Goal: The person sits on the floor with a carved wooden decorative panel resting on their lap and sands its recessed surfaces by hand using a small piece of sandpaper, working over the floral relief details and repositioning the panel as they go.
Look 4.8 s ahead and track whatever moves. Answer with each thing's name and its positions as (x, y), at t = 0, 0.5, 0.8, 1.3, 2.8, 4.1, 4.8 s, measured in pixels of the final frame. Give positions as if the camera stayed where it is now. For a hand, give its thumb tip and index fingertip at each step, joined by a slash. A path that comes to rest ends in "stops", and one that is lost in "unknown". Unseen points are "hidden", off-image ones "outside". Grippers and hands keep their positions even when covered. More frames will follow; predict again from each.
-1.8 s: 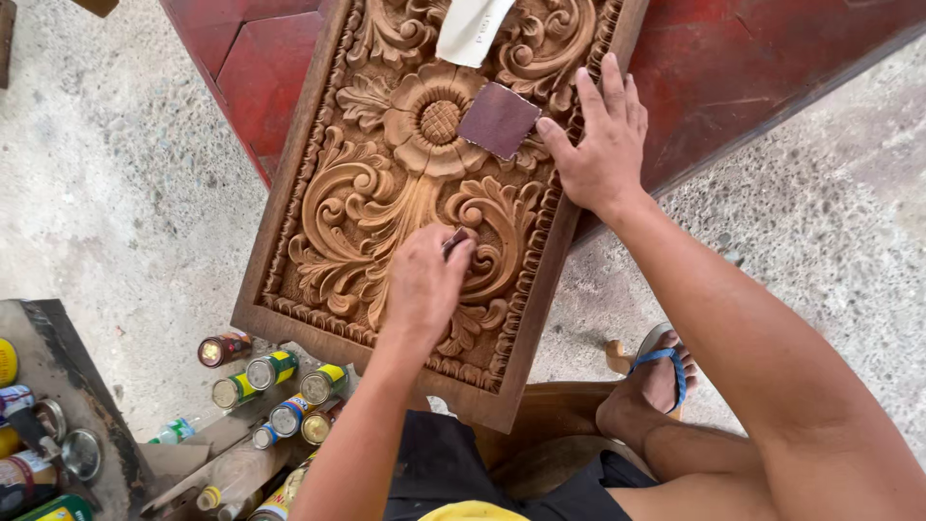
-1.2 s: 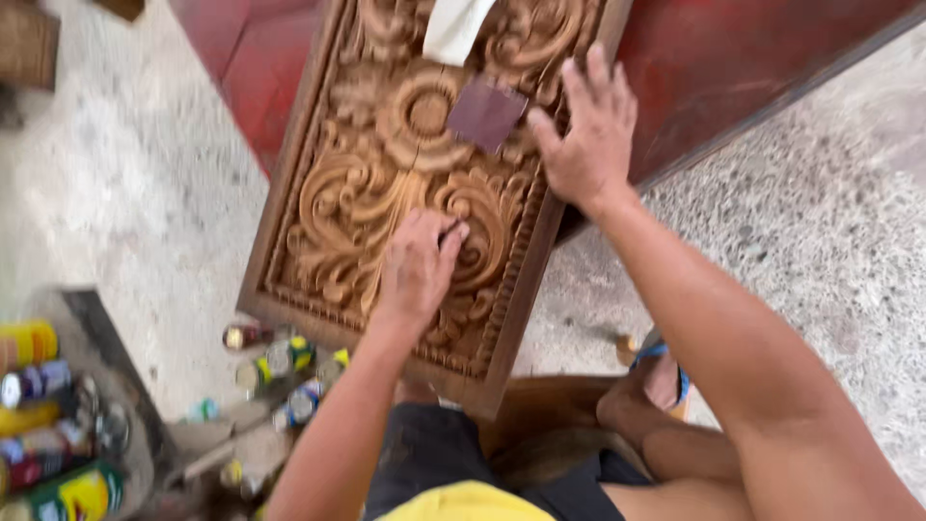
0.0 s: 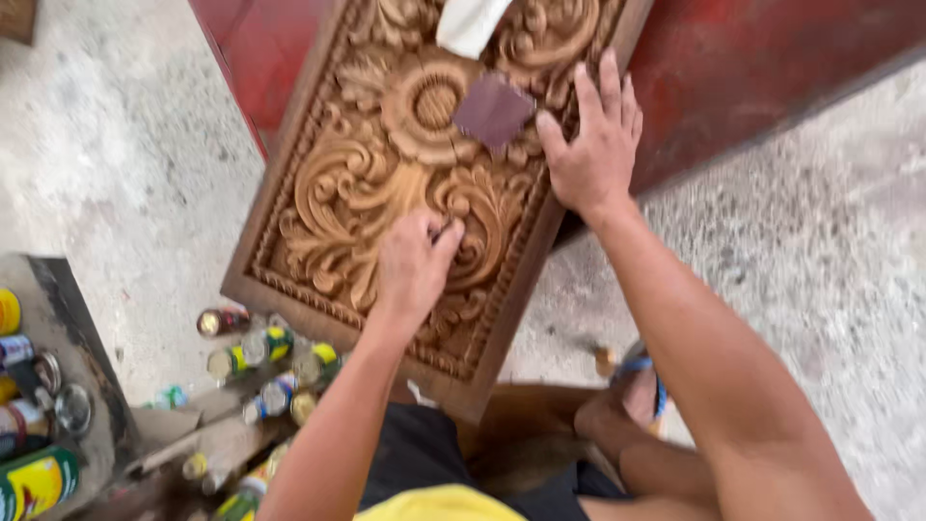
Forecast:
small folded sandpaper piece: (437, 232) (444, 227) (447, 204) (450, 207) (424, 231) (504, 214) (476, 229)
left hand: (464, 214)/(447, 218) (462, 218)/(449, 222) (463, 211)/(450, 213) (467, 209)/(450, 210) (456, 224)/(442, 233) (304, 227)/(247, 205) (305, 227)/(249, 208)
right hand: (539, 110)/(581, 53) (540, 111)/(582, 54) (543, 113)/(584, 58) (538, 108)/(582, 50) (542, 116)/(585, 61) (491, 231)/(505, 233) (463, 239)/(484, 236)

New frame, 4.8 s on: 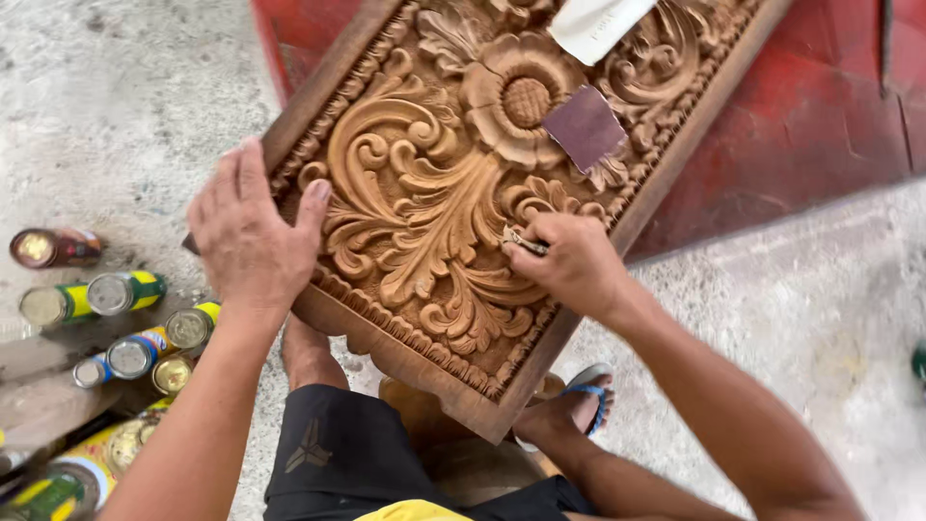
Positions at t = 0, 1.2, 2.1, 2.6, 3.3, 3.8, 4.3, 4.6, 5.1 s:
carved wooden panel: (517, 116) (515, 118) (514, 117) (511, 117) (498, 158) (508, 159) stops
small folded sandpaper piece: (522, 242) (512, 242) (501, 245) (502, 236) (526, 278) (534, 278) stops
left hand: (319, 187)/(246, 141) (319, 188)/(247, 140) (315, 188)/(244, 140) (314, 187)/(245, 139) (311, 304)/(251, 248) (316, 307)/(255, 251) (315, 305)/(258, 252) (313, 298)/(258, 250) (309, 300)/(255, 255)
right hand: (508, 249)/(526, 250) (508, 250)/(528, 247) (505, 257)/(523, 250) (512, 246)/(524, 242) (556, 291)/(541, 274) (560, 286)/(542, 273) (567, 290)/(539, 277) (567, 285)/(541, 278) (555, 287)/(539, 274)

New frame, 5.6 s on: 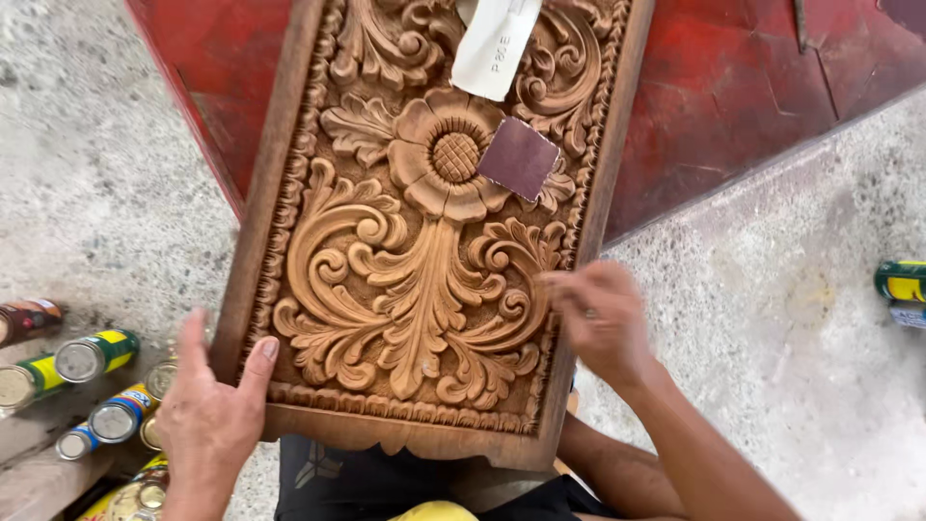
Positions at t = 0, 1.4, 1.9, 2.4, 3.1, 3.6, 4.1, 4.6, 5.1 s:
carved wooden panel: (453, 169) (443, 203) (440, 202) (441, 205) (442, 205) (441, 203) (440, 203) (457, 208) (442, 202)
small folded sandpaper piece: (550, 285) (499, 310) (520, 304) (515, 314) (510, 316) (515, 318) (518, 302) (524, 246) (601, 303)
left hand: (271, 351)/(208, 322) (485, 300)/(503, 301) (503, 303)/(521, 293) (494, 307)/(504, 304) (498, 321)/(497, 310) (498, 308)/(503, 301) (502, 301)/(518, 293) (513, 277)/(527, 224) (375, 198)/(301, 115)
right hand: (557, 285)/(549, 273) (538, 197)/(586, 139) (539, 196)/(587, 139) (539, 197)/(588, 141) (540, 197)/(589, 140) (539, 195)/(588, 139) (545, 194)/(592, 138) (558, 262)/(540, 245) (607, 300)/(590, 288)

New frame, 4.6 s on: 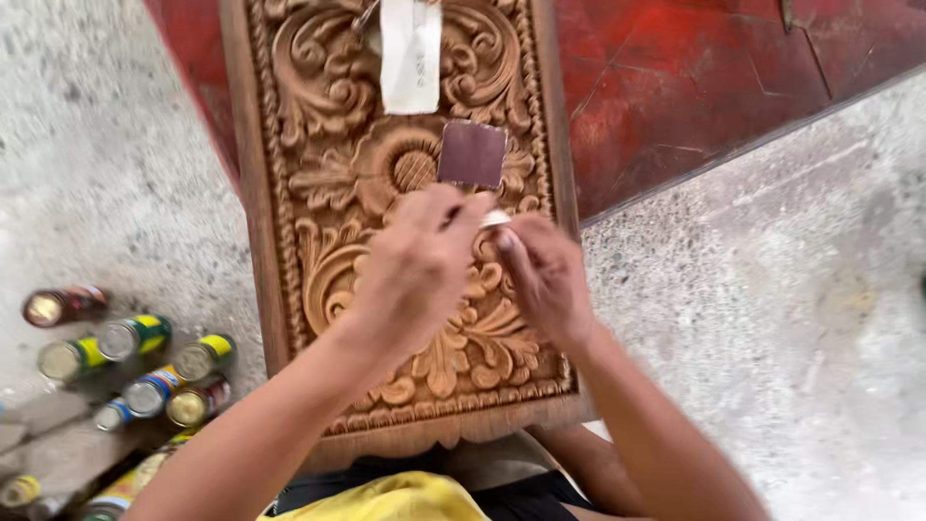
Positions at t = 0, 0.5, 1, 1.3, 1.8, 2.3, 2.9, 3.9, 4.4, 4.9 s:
carved wooden panel: (415, 179) (415, 182) (417, 182) (415, 182) (415, 180) (412, 175) (412, 175) (419, 204) (414, 199) (420, 192)
small folded sandpaper piece: (485, 219) (568, 278) (511, 277) (495, 270) (508, 268) (490, 247) (487, 254) (505, 287) (489, 295) (494, 293)
left hand: (471, 245)/(478, 193) (355, 178)/(285, 104) (349, 179)/(291, 112) (345, 187)/(298, 125) (351, 187)/(302, 127) (262, 415)/(212, 403) (258, 436)/(223, 426) (296, 429)/(280, 392) (287, 431)/(268, 394) (293, 428)/(272, 398)
right hand: (520, 236)/(506, 221) (572, 274)/(558, 263) (523, 277)/(506, 264) (516, 281)/(491, 269) (517, 277)/(496, 267) (509, 258)/(488, 253) (505, 251)/(481, 250) (502, 298)/(505, 285) (510, 312)/(496, 280) (514, 292)/(489, 275)

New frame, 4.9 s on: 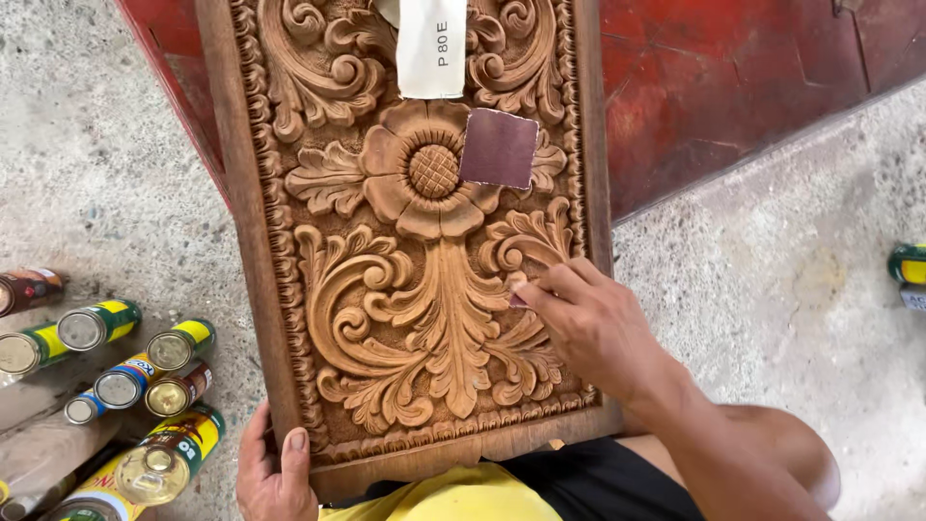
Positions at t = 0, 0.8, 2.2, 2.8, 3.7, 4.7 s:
small folded sandpaper piece: (518, 297) (496, 286) (486, 261) (479, 270) (470, 284) (569, 231)
left hand: (296, 434)/(270, 402) (295, 435)/(269, 405) (305, 421)/(279, 391) (304, 418)/(280, 386) (302, 417)/(278, 387) (292, 415)/(261, 391)
right hand: (540, 296)/(513, 278) (504, 300)/(503, 282) (490, 283)/(487, 276) (474, 254)/(474, 260) (501, 296)/(487, 271) (581, 249)/(567, 241)

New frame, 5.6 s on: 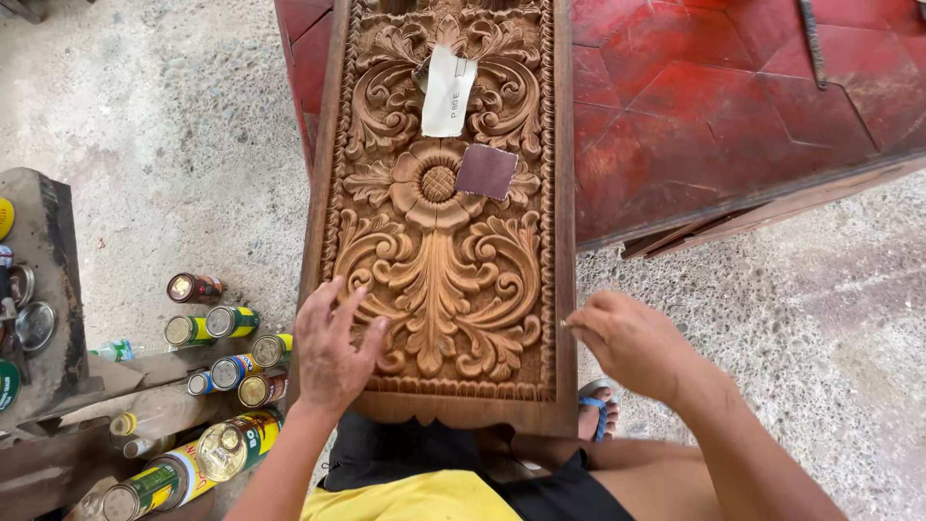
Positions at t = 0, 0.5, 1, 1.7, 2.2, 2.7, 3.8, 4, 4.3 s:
small folded sandpaper piece: (567, 323) (574, 288) (563, 278) (469, 368) (473, 363) (470, 358) (464, 358) (485, 367) (481, 416)
left hand: (384, 324)/(359, 290) (407, 333)/(381, 285) (408, 337)/(402, 315) (440, 368)/(445, 322) (467, 380)/(465, 324) (457, 369)/(465, 347) (461, 386)/(462, 357) (462, 389)/(469, 369) (457, 419)/(466, 412)
right hand: (577, 334)/(571, 324) (583, 299)/(577, 287) (551, 307)/(545, 266) (486, 414)/(491, 352) (476, 417)/(478, 364) (485, 386)/(488, 359) (487, 392)/(476, 372) (480, 398)/(470, 377) (470, 452)/(488, 400)

